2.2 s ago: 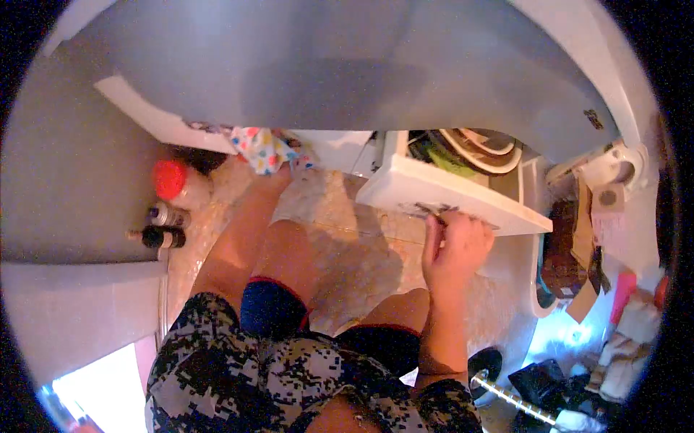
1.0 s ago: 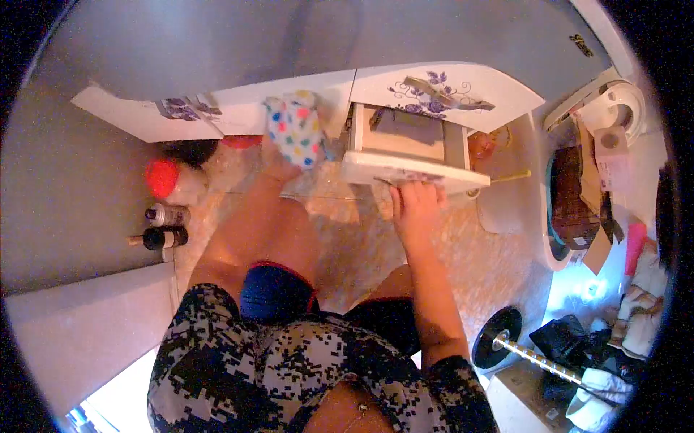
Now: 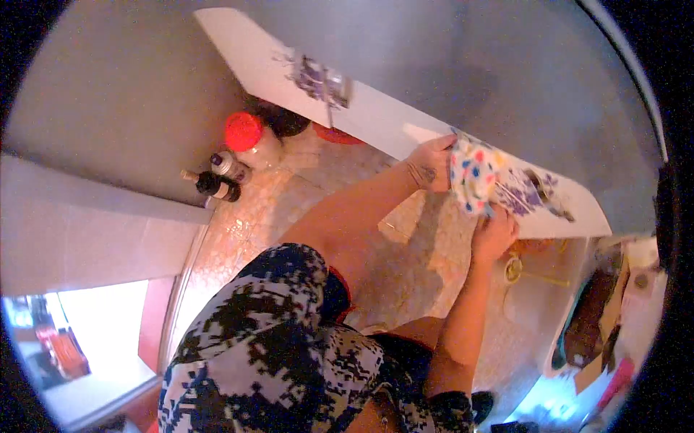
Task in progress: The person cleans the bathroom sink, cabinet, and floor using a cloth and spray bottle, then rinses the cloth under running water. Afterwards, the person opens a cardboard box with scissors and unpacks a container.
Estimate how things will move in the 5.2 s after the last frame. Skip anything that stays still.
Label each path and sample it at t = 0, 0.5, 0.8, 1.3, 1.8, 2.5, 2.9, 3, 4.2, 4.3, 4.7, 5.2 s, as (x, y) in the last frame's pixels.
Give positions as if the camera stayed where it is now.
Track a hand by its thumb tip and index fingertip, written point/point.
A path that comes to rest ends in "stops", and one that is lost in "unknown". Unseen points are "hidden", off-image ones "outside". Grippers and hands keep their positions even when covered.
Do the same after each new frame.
polka-dot cloth: (475, 173) (324, 121) (267, 66) (247, 44) (224, 38) (226, 101) (245, 104) (271, 79) (336, 101) (329, 118) (365, 127) (398, 131)
white floral rectangular drawer: (505, 210) (485, 200) stops
white floral cabinet door: (271, 63) (271, 63) (271, 63) (271, 63) (271, 63) (237, 67) (262, 59) (268, 58) (292, 72) stops
left hand: (422, 157)/(423, 136) (341, 100)/(326, 84) (308, 76)/(290, 64) (301, 44)/(273, 25) (241, 23)/(224, 23) (235, 102)/(254, 107) (259, 82)/(277, 86) (291, 62)/(301, 66) (339, 99)/(348, 77) (332, 109)/(342, 88) (359, 114)/(353, 85) (385, 136)/(376, 109)

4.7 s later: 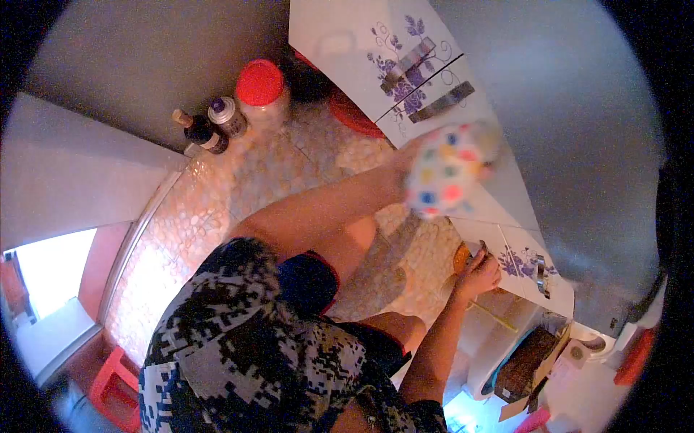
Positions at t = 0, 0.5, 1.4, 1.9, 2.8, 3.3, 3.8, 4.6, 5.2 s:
polka-dot cloth: (447, 170) (459, 177) (369, 129) (338, 115) (304, 150) (294, 123) (340, 173) (354, 142) (385, 149)
left hand: (447, 155)/(454, 122) (444, 174)/(448, 146) (377, 113)/(350, 95) (365, 97)/(341, 82) (319, 160)/(310, 139) (328, 123)/(312, 109) (340, 188)/(346, 173) (370, 166)/(371, 150) (391, 171)/(398, 157)

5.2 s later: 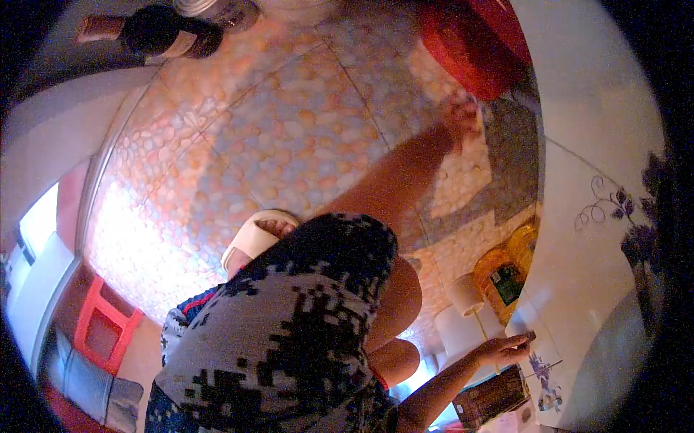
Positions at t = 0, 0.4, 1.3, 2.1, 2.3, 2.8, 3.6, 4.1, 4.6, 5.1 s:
polka-dot cloth: (466, 110) (307, 50) (138, 142) (182, 143) (309, 99) (359, 125) (512, 414) (581, 213) (601, 353) hidden
left hand: (464, 145)/(480, 130) (301, 87)/(300, 59) (164, 127)/(141, 134) (209, 139)/(186, 130) (344, 114)/(329, 80) (350, 166)/(362, 149) (508, 425)/(537, 396) (405, 309)/(409, 296) unknown
right hand: (527, 335)/(525, 336) (530, 336)/(534, 333) (533, 335)/(539, 332) (523, 342)/(529, 336) (528, 336)/(532, 332) (527, 332)/(534, 324) (502, 408)/(529, 411) (541, 251)/(562, 223) (565, 364)/(581, 360) unknown

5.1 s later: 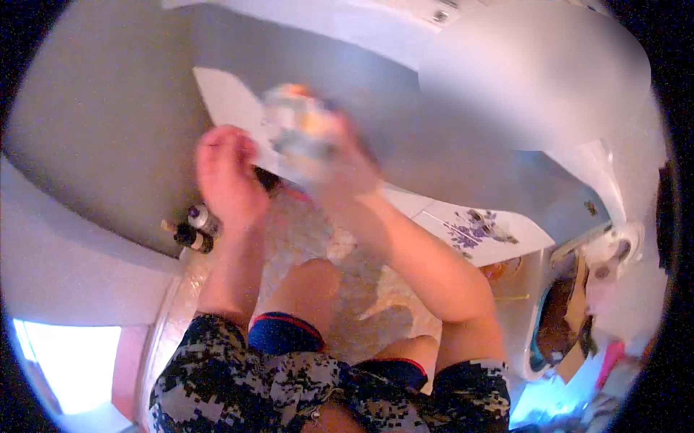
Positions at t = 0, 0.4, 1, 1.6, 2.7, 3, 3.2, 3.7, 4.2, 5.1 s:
polka-dot cloth: (300, 128) (443, 231) (580, 119) (525, 96) (448, 31) (436, 3) (405, 1) (440, 7) outside (435, 9)
left hand: (230, 138)/(228, 132) outside (373, 7)/(353, 6) (342, 3)/outside outside outside (401, 4)/(422, 15) (429, 6)/(445, 11) outside/(444, 3) (425, 11)/(443, 28)
right hand: (307, 162)/(293, 135) (458, 239)/(448, 221) (592, 133)/(588, 124) (525, 102)/(515, 98) (458, 26)/(452, 31) (453, 3)/outside outside/(416, 1) outside/(456, 3) outside outside/(431, 10)

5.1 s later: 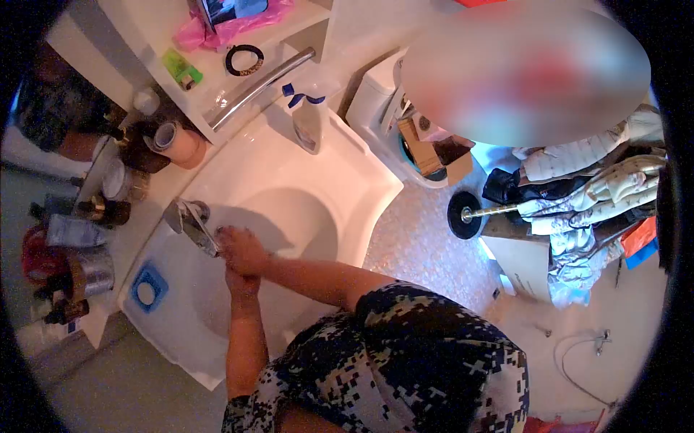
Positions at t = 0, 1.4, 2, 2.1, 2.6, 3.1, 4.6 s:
polka-dot cloth: (222, 240) (229, 270) (237, 262) (239, 261) (244, 258) (232, 270) (249, 288)
left hand: (232, 256)/(241, 242) (221, 259)/(229, 249) (222, 260)/(230, 250) (231, 253)/(240, 245) (227, 264)/(235, 249) (219, 256)/(226, 245) (235, 283)/(245, 279)
right hand: (221, 252)/(223, 244) (232, 249)/(231, 238) (222, 276)/(225, 267) (224, 248)/(229, 240) (230, 244)/(234, 241) (219, 264)/(227, 258) (257, 302)/(248, 289)

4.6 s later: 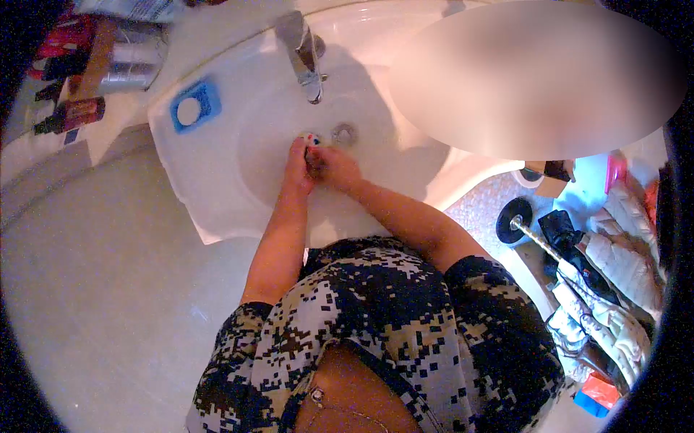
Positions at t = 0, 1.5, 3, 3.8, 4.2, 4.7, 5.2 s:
polka-dot cloth: (313, 154) (330, 148) (319, 134) (330, 115) (316, 112) (323, 128) hidden
left hand: (300, 140)/(313, 141) (295, 143)/(293, 140) (324, 152)/(310, 128) (319, 108)/(330, 98) (325, 117)/(327, 112) (336, 144)/(337, 135) (345, 154)/(342, 150)
right hand: (315, 173)/(313, 154) (369, 136)/(374, 128) (337, 148)/(335, 135) (328, 100)/(325, 87) (338, 65)/(333, 40) (352, 152)/(330, 140) (336, 157)/(336, 146)

